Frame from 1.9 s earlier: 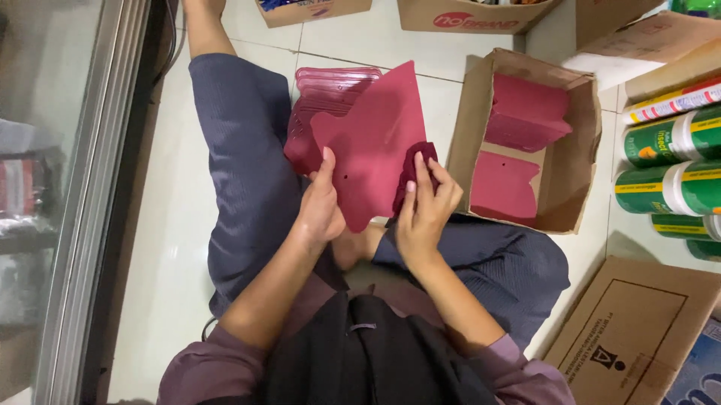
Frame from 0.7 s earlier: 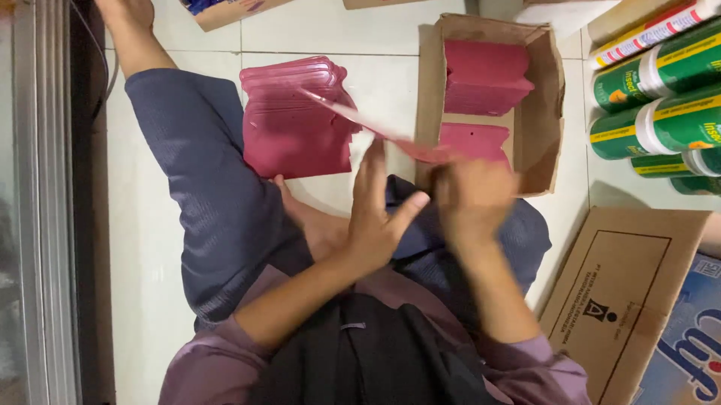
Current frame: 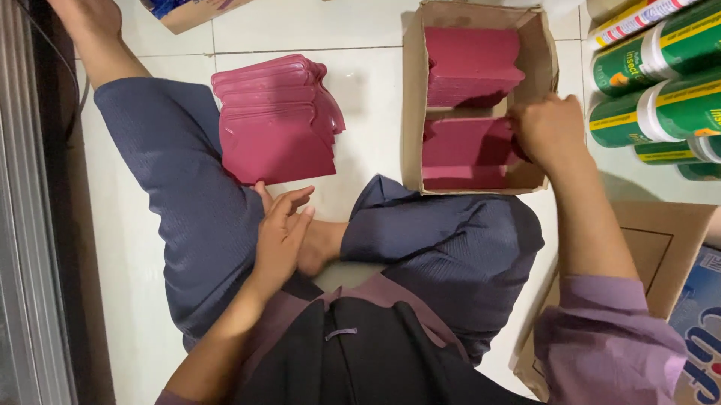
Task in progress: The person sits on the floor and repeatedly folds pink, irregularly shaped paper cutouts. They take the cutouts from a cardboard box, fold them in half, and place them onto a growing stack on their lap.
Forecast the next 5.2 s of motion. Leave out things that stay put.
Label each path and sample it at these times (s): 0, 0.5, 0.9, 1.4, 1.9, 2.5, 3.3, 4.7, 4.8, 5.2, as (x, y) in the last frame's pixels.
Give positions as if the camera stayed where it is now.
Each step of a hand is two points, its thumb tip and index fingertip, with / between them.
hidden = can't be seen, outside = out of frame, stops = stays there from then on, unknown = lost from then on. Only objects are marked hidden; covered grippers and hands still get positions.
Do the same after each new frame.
pink cutout sheet: (471, 143) (453, 148) (451, 151) (447, 161) stops
pink cutout sheet: (277, 146) (277, 146) (277, 146) (277, 146) (279, 151) (278, 135) (296, 213) (313, 183) (310, 185) (272, 176)
dark red cloth: (519, 146) (475, 159) (471, 156) (472, 156) (465, 176) (384, 145) (319, 111) (284, 151) (280, 159) (342, 148)
left hand: (311, 209)/(313, 190) (329, 210)/(332, 191) (338, 214)/(341, 196) (298, 167)/(279, 124) (284, 165)/(267, 116) (272, 130)/(252, 111) (265, 190)/(276, 178) (238, 163)/(249, 174) (232, 160)/(257, 168) (242, 158)/(263, 162)
right hand: (522, 125)/(522, 129) (461, 148)/(463, 112) (460, 154)/(456, 122) (455, 138)/(466, 108) (457, 154)/(472, 132) (373, 150)/(393, 111) (323, 132)/(304, 111) (290, 184)/(269, 156) (286, 194)/(267, 167) (341, 175)/(331, 146)

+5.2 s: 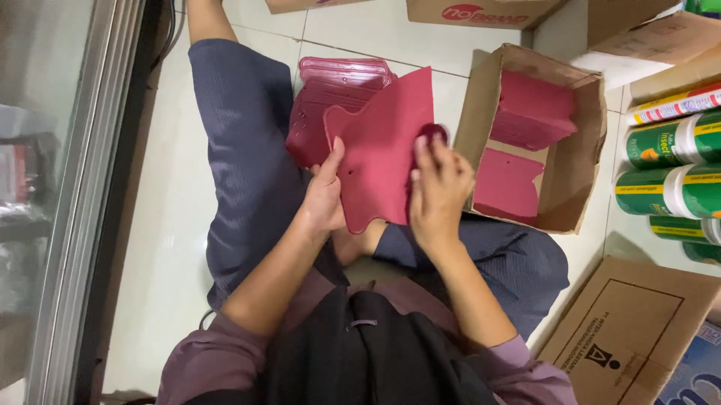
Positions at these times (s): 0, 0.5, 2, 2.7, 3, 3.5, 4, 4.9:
pink cutout sheet: (381, 152) (383, 135) (384, 174) (391, 202) (394, 203) (397, 205) (394, 174) (383, 144)
dark red cloth: (428, 146) (418, 173) (414, 181) (418, 170) (419, 149) (444, 142) (358, 183) (375, 195)
left hand: (351, 131)/(355, 141) (350, 122)/(368, 118) (359, 153)/(321, 155) (359, 170)/(317, 167) (361, 170)/(315, 165) (356, 176)/(312, 167) (351, 143)/(318, 154) (334, 133)/(356, 139)
right hand: (418, 171)/(419, 142) (405, 197)/(405, 172) (404, 193)/(422, 170) (416, 174)/(437, 146) (414, 172)/(417, 143) (436, 160)/(449, 129) (348, 213)/(341, 186) (370, 221)/(366, 196)

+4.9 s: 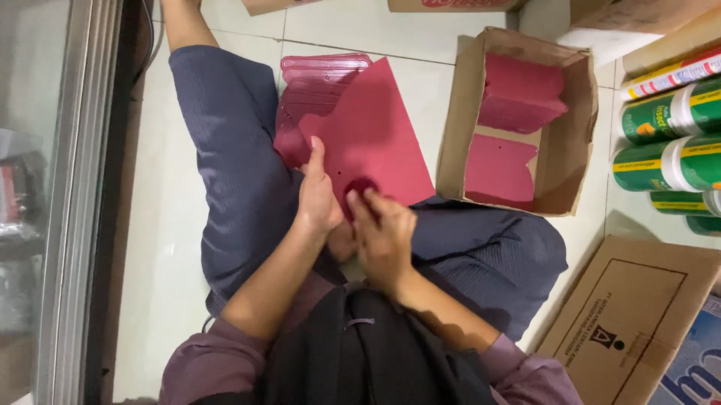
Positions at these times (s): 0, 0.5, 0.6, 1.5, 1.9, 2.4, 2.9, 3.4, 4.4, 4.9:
pink cutout sheet: (366, 141) (315, 144) (321, 138) (513, 163) (492, 170) (493, 170) (499, 170) stops
pink cutout sheet: (292, 137) (292, 137) (292, 137) (292, 137) (292, 137) (318, 147) (357, 132) (387, 178) (370, 143) (365, 140)
dark red cloth: (360, 192) (421, 194) (392, 212) (481, 173) (508, 161) (515, 163) (488, 156) (395, 120) (338, 152) (375, 147)
left hand: (314, 134)/(338, 137) (275, 144)/(305, 135) (328, 163)/(314, 143) (331, 158)/(318, 103) (331, 158)/(316, 106) (325, 148)/(322, 111) (363, 130)/(339, 103) (367, 173)/(370, 154) (308, 153)/(345, 159) (315, 127)/(321, 137)
right hand: (358, 218)/(352, 194) (416, 188)/(419, 189) (378, 217)/(383, 192) (563, 145)/(562, 152) (508, 164)/(509, 138) (506, 152)/(517, 136) (505, 140)/(501, 127) (386, 146)/(385, 110) (337, 178)/(326, 156) (368, 178)/(363, 150)

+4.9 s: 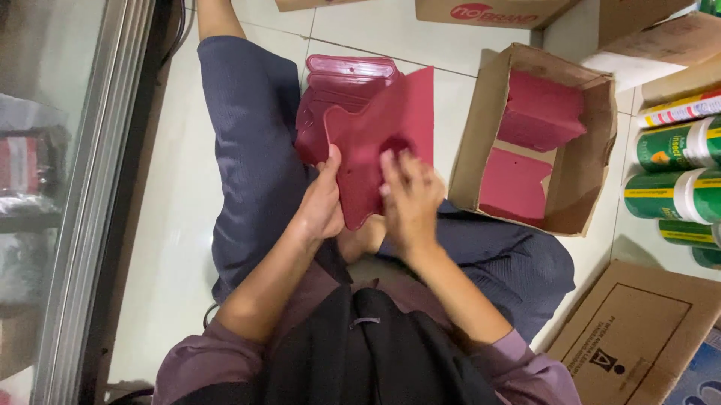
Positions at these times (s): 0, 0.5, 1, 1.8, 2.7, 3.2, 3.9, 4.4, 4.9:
pink cutout sheet: (381, 146) (370, 138) (340, 124) (399, 175) (381, 173) (408, 176) (387, 137) (363, 126) (379, 161)
dark red cloth: (395, 154) (380, 183) (408, 169) (459, 196) (480, 139) (388, 134) (364, 196) (390, 187) (404, 143)
left hand: (342, 131)/(342, 141) (318, 134)/(354, 134) (302, 131)/(329, 130) (353, 154)/(332, 152) (339, 165)/(328, 166) (353, 152)/(326, 165) (342, 126)/(324, 153) (304, 133)/(343, 126) (339, 170)/(329, 166)
right hand: (386, 184)/(384, 157) (371, 211)/(369, 187) (406, 191)/(401, 168) (453, 167)/(455, 166) (490, 134)/(493, 111) (380, 159)/(374, 132) (353, 217)/(352, 203) (384, 199)/(380, 186) (399, 159)/(390, 139)

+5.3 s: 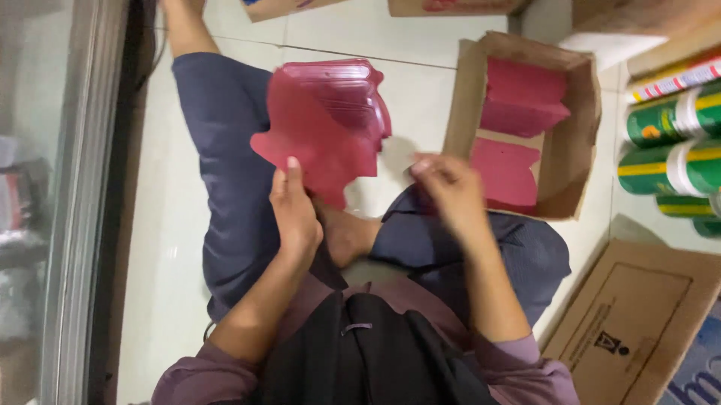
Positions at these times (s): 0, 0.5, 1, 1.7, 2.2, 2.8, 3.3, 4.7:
pink cutout sheet: (313, 141) (511, 145) (545, 140) (502, 167) stops
pink cutout sheet: (286, 143) (286, 143) (286, 143) (286, 143) (365, 137) hidden hidden hidden
dark red cloth: (426, 191) (562, 181) (596, 148) (544, 160) (513, 167) (484, 182) (363, 137) (331, 165)
left hand: (294, 159)/(298, 149) (427, 183)/(433, 164) (345, 148)/(342, 130) (335, 146)/(322, 106) (339, 156)/(329, 123) (342, 128)/(332, 133) (344, 141)/(326, 155) (318, 148)/(334, 149)
right hand: (411, 167)/(413, 161) (579, 165)/(565, 154) (613, 146)/(606, 142) (535, 149)/(532, 148) (510, 163)/(520, 141) (488, 162)/(487, 151) (358, 170)/(348, 141) (323, 209)/(317, 178)

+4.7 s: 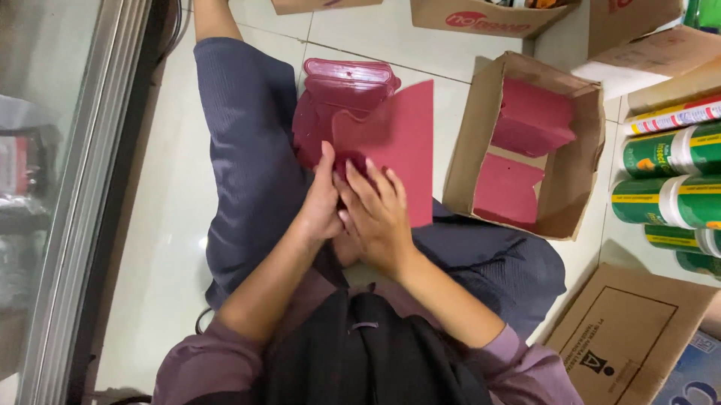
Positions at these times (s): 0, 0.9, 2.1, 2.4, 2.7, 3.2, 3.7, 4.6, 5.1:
pink cutout sheet: (385, 152) (384, 136) (401, 174) (384, 164) (388, 185) (396, 169) (393, 161) (374, 140) (369, 169)
dark red cloth: (350, 168) (375, 175) (461, 209) (426, 169) (406, 139) (371, 157) (355, 179) (360, 215) (386, 179)
left hand: (340, 150)/(351, 153) (349, 118)/(329, 155) (340, 162)/(357, 151) (347, 157)/(331, 158) (357, 173)/(342, 167) (353, 166)/(338, 166) (331, 154)/(317, 167) (327, 146)/(337, 145) (341, 167)/(324, 165)
right hand: (338, 211)/(335, 179) (365, 198)/(368, 173) (450, 177)/(451, 170) (421, 172)/(432, 159) (392, 164)/(388, 134) (365, 169)/(363, 149) (351, 206)/(346, 182) (361, 237)/(356, 216) (388, 199)/(385, 175)

